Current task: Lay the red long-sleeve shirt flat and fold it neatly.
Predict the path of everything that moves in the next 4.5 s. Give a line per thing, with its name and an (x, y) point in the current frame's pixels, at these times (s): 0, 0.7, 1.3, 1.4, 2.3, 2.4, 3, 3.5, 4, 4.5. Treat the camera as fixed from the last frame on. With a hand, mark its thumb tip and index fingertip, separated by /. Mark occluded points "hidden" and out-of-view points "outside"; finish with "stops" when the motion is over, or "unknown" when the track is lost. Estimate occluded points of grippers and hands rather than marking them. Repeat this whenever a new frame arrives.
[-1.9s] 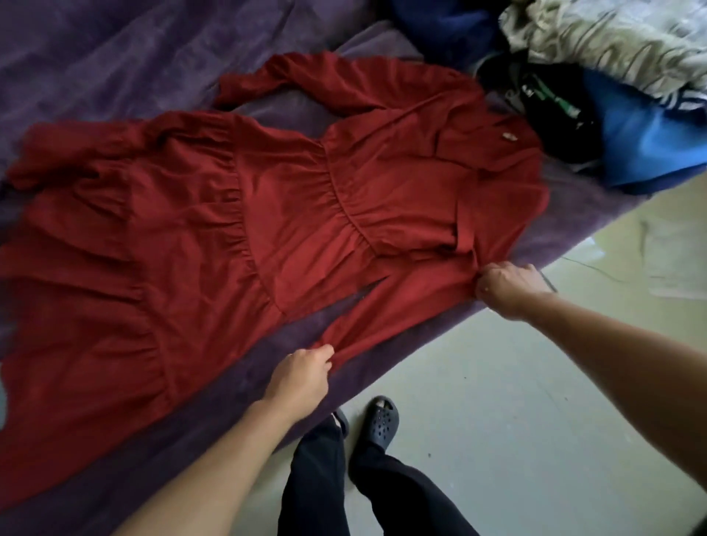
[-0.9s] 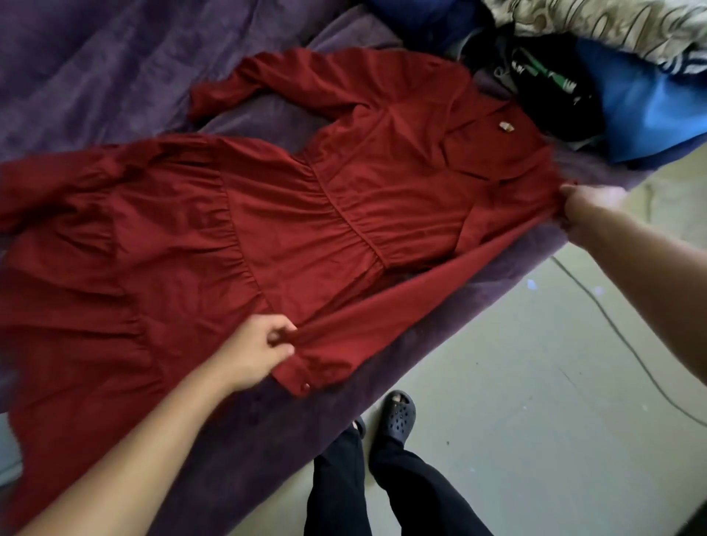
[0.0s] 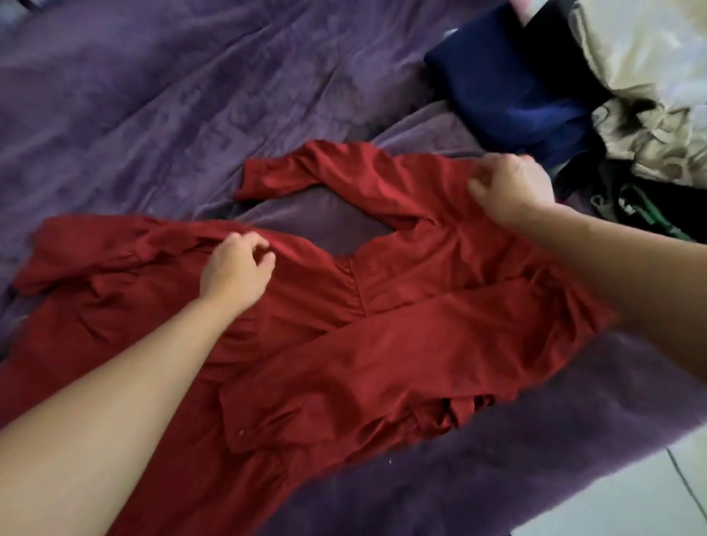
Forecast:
red long-sleeve dress: (309, 326) (330, 311) (313, 347) (312, 343) (294, 341) (266, 347) (230, 356) (226, 359) (131, 418) (128, 406)
left hand: (272, 252)/(266, 245) (225, 211)/(228, 197) (267, 366)/(253, 329) (264, 368)/(250, 331) (281, 341)/(269, 318) (229, 356)/(221, 333) (341, 387)/(338, 348) (320, 379)/(318, 339) outside (46, 334)/(38, 308)
right hand: (472, 182)/(474, 179) (471, 182)/(463, 181) (460, 332)/(452, 297) (476, 311)/(473, 288) (418, 270)/(420, 261) (350, 329)/(346, 317) (425, 381)/(420, 343) (401, 326)/(408, 308) (118, 425)/(131, 366) (179, 263)/(187, 223)

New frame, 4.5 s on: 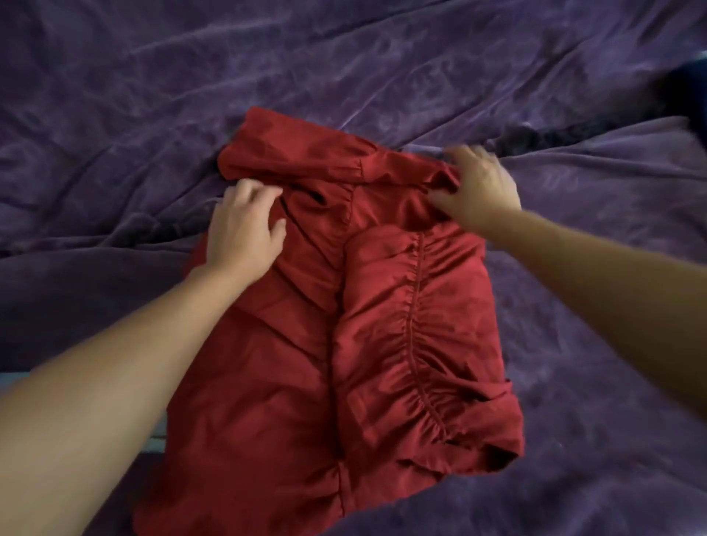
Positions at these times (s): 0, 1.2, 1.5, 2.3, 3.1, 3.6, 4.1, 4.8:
red long-sleeve dress: (331, 320) (322, 363) (324, 372) (234, 380) (231, 382) (251, 367) (303, 391) outside
left hand: (280, 223)/(277, 194) (256, 390)/(257, 343) (287, 454)/(295, 403) (18, 431)/(43, 413) (195, 462)/(191, 425) (214, 405)/(154, 394) (231, 403)/(213, 384) outside
right hand: (430, 194)/(445, 156) (383, 336)/(384, 298) (442, 327)/(492, 294) (162, 389)/(177, 330) (269, 325)/(287, 250) (250, 275)/(275, 245) (448, 328)/(465, 313) outside

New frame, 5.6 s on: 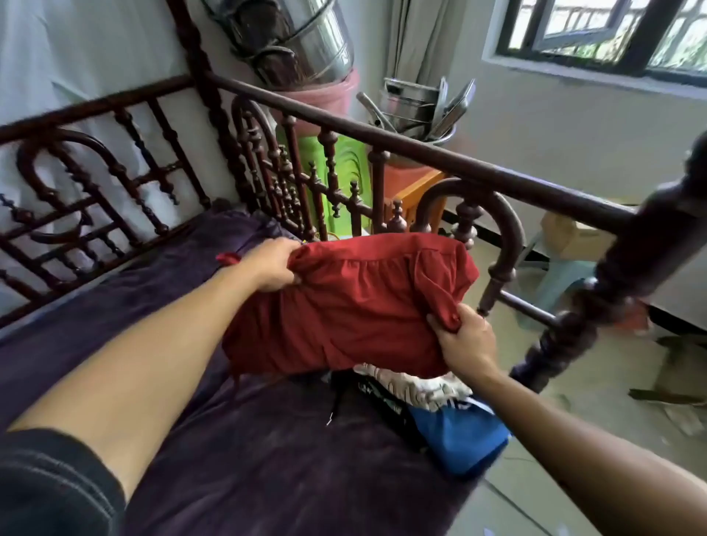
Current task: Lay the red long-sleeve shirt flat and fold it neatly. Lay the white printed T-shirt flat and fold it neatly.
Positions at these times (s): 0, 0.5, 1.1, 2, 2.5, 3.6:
red long-sleeve dress: (353, 307) (363, 276) (357, 299) (358, 299) (358, 299) hidden
left hand: (298, 281)/(301, 264) (334, 240)/(343, 232) (338, 283)/(331, 274) (253, 524)/(250, 514) outside unknown
right hand: (431, 314)/(444, 322) (384, 310)/(387, 313) (370, 328)/(382, 304) (349, 465)/(354, 449) outside unknown

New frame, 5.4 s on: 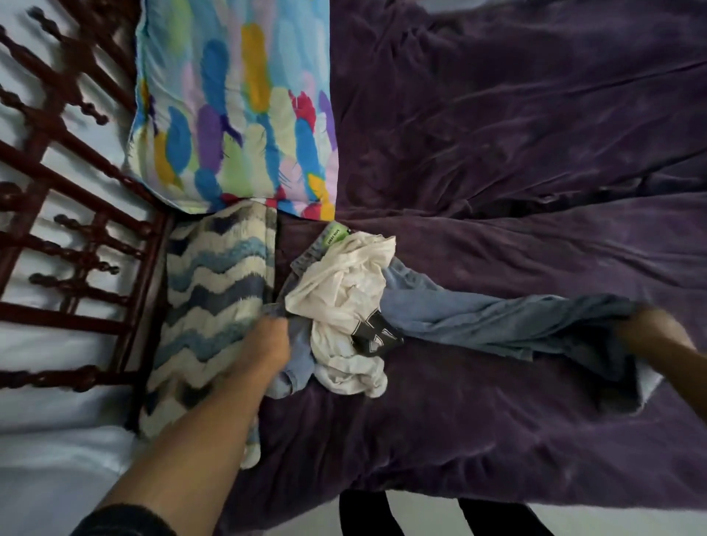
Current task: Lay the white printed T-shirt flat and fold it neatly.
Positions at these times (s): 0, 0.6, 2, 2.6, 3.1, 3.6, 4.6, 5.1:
white printed T-shirt: (345, 304) (366, 303) (662, 367) outside outside outside outside outside
light blue jeans: (464, 318) (501, 322) outside stops
left hand: (280, 331)/(279, 332) (292, 344)/(294, 331) (634, 292)/(615, 280) outside outside outside (685, 280)/(664, 270) (674, 221)/(648, 218)
right hand: (616, 331)/(629, 323) (435, 285)/(430, 295) outside outside outside outside outside outside

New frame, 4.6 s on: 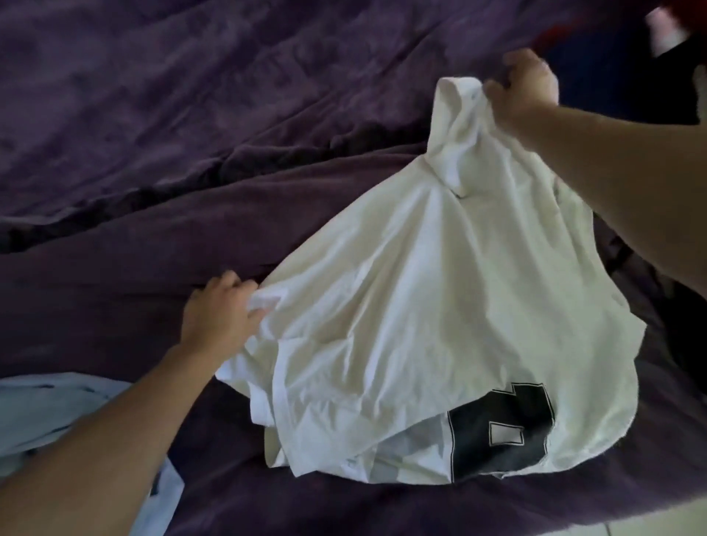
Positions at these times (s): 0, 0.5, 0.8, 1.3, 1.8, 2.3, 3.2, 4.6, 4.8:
white printed T-shirt: (442, 315) (429, 315) (426, 313) (425, 341) (425, 340) (458, 414) (438, 401) (326, 348) (303, 356)
left hand: (264, 305)/(251, 291) (196, 236)/(177, 231) (311, 469)/(304, 422) (264, 353)/(257, 326) (272, 336)/(259, 347) outside/(284, 509) (233, 335)/(218, 329) (214, 405)/(211, 371) (205, 403)/(202, 374)
right hand: (493, 81)/(501, 66) (543, 205)/(566, 177) (559, 383)/(592, 380) (585, 285)/(639, 276) (625, 380)/(603, 384) outside/(657, 520) (585, 230)/(568, 229) (401, 281)/(440, 256) (372, 298)/(393, 287)

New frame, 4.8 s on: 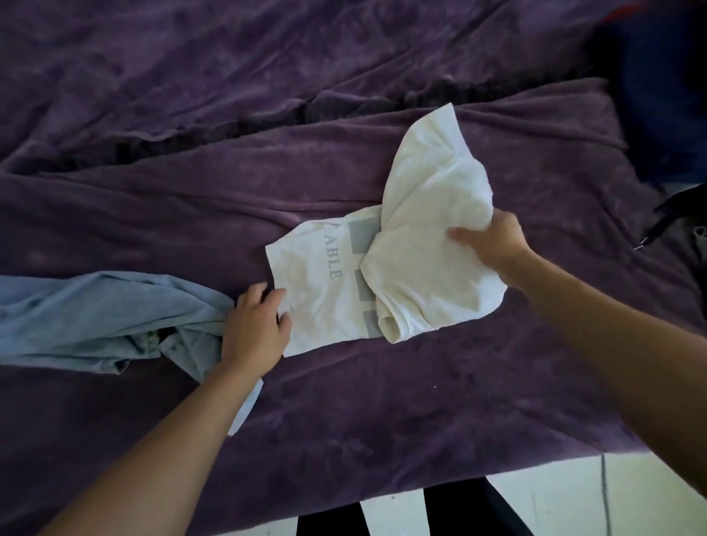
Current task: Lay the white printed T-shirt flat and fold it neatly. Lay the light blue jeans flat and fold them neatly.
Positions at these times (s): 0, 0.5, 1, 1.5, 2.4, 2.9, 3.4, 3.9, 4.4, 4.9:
white printed T-shirt: (398, 260) (292, 278) (309, 293) (473, 288) outside outside outside hidden hidden hidden
light blue jeans: (110, 318) (110, 318) (110, 318) (110, 318) (110, 318) (110, 318) (110, 318) (110, 318) outside outside
left hand: (284, 313)/(280, 290) (147, 289)/(149, 270) (338, 228)/(299, 185) (442, 219)/(416, 231) outside outside (678, 267)/(640, 257) outside outside outside
right hand: (445, 230)/(461, 225) (266, 326)/(263, 289) (339, 308)/(371, 297) (477, 311)/(496, 279) outside outside outside (381, 464)/(384, 407) (128, 388)/(117, 341) outside

